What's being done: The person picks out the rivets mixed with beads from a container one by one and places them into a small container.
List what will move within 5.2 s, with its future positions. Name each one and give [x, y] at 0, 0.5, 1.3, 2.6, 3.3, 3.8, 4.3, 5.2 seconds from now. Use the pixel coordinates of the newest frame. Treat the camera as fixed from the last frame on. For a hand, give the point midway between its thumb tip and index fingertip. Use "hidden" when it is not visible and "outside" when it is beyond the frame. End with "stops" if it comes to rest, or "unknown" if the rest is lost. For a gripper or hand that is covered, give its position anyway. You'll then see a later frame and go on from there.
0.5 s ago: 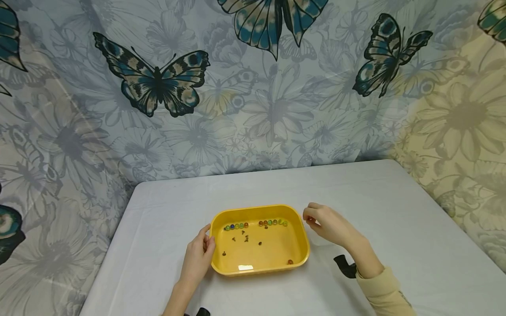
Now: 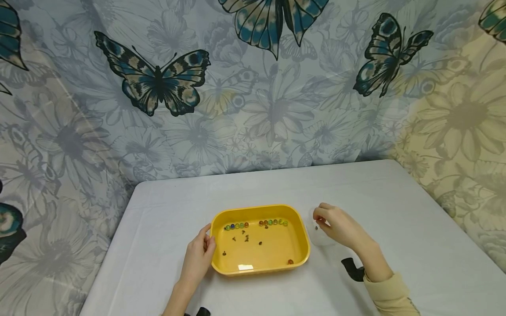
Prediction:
right hand: [324, 225] [329, 223] [331, 221] [316, 215] [302, 217] [293, 219] [286, 220] [275, 223]

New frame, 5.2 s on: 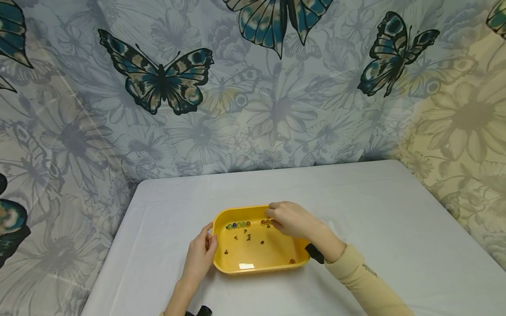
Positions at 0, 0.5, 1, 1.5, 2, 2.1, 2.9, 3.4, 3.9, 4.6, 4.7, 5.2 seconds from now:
right hand: [278, 223] [273, 225] [271, 228] [267, 230] [265, 233] [265, 234] [267, 237] stops

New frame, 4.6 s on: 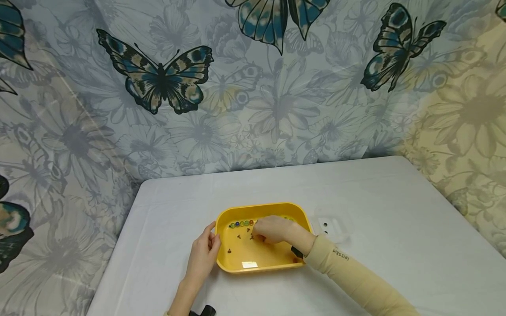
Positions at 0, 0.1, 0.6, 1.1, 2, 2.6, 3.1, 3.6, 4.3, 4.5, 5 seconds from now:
right hand: [271, 239] [271, 239] [270, 238] [269, 232] [271, 230] [278, 227] [282, 228] [288, 226] [302, 225] [306, 224] [316, 223]

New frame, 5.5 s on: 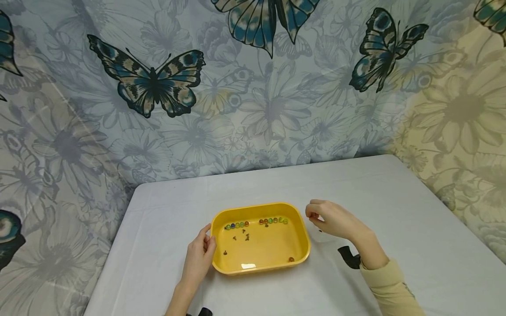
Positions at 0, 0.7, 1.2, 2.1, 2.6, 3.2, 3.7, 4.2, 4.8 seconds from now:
right hand: [317, 222] [326, 222] [328, 222] [321, 220] [312, 217] [300, 215] [292, 216] [285, 216] [278, 219]

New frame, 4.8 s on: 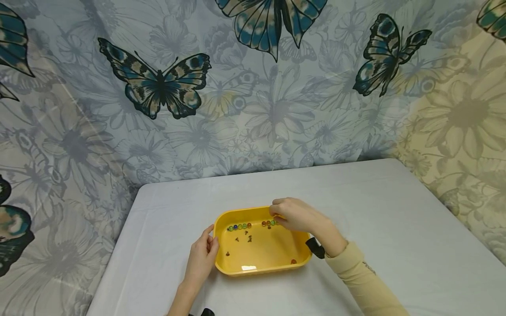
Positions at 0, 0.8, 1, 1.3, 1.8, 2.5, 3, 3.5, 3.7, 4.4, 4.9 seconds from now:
right hand: [281, 221] [275, 222] [274, 222] [273, 223] [274, 224] stops

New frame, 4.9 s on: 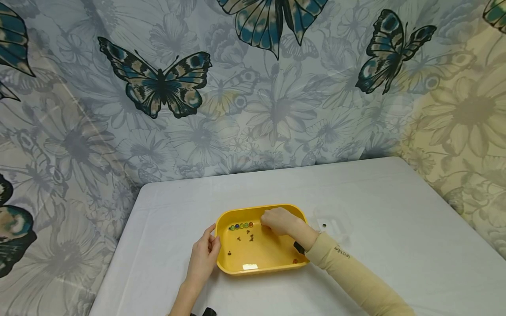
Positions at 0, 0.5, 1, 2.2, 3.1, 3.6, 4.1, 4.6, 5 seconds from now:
right hand: [275, 227] [275, 227] [275, 228] [275, 224] [281, 221] [288, 219] [296, 216] [304, 213] [309, 214]

